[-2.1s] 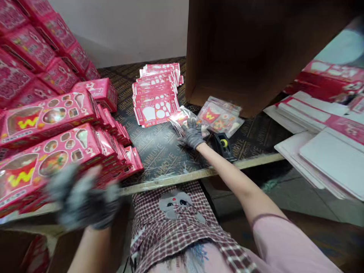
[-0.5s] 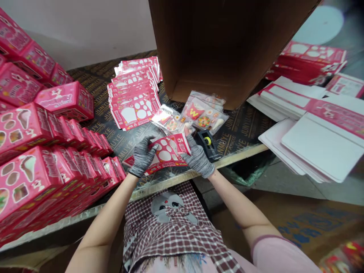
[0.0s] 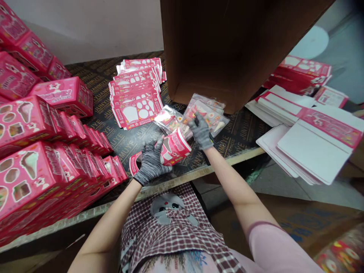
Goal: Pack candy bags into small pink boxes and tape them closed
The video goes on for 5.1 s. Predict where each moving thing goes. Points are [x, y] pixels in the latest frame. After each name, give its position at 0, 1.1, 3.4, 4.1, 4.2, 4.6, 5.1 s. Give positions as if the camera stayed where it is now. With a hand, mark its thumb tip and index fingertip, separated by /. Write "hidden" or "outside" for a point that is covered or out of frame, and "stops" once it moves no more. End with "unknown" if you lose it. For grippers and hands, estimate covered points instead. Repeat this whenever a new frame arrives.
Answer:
small pink windowed candy box: [165, 151] [162, 165] [161, 168] [161, 173] [164, 173] [179, 166] [185, 166]
clear candy bag: [205, 116] [210, 184] hidden hidden hidden hidden hidden
left hand: [171, 168]/[163, 138] [167, 174]/[177, 159] [150, 157]/[148, 148] [156, 170]/[150, 165] [161, 170]/[155, 165] [166, 161]/[172, 153] [169, 164]/[178, 158]
right hand: [182, 121]/[185, 113] [204, 182]/[194, 169] [179, 144]/[172, 136] [175, 160]/[171, 157] [175, 168]/[172, 159] [219, 152]/[220, 152] [220, 159]/[220, 160]

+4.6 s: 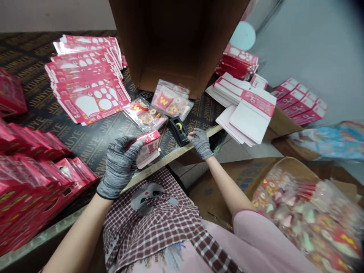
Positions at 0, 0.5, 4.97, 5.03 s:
left hand: [136, 149]/[141, 140] [139, 152]/[148, 144] [141, 148]/[146, 138] [138, 149]/[145, 137]

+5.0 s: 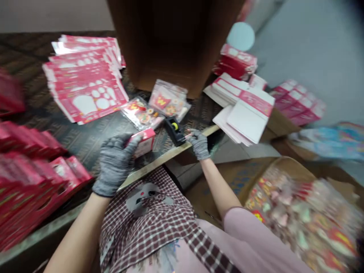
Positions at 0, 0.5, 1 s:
right hand: [186, 136]/[189, 138] [187, 140]/[190, 144] [157, 148]/[142, 151]

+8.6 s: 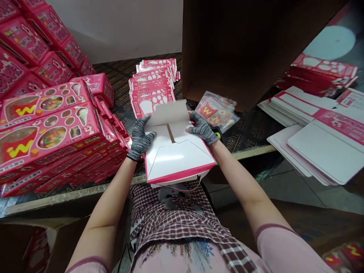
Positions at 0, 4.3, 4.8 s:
large white and pink display carton: [175, 148] [176, 146] [165, 144]
bunch of filled pink candy boxes: [50, 144] [186, 93] hidden
left hand: [154, 130]/[151, 116] [150, 160]/[153, 156] [142, 175]/[148, 178]
right hand: [184, 128]/[182, 116] [212, 122]/[221, 19] unknown

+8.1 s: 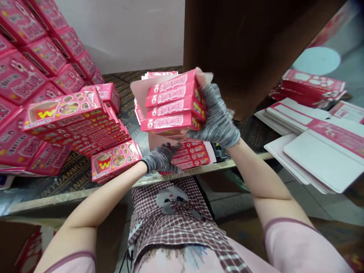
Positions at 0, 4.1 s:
large white and pink display carton: [176, 136] [182, 125]
bunch of filled pink candy boxes: [173, 102] [176, 130]
left hand: [177, 171]/[177, 144] [154, 113]/[154, 110]
right hand: [182, 133]/[193, 66] [180, 139]/[170, 115]

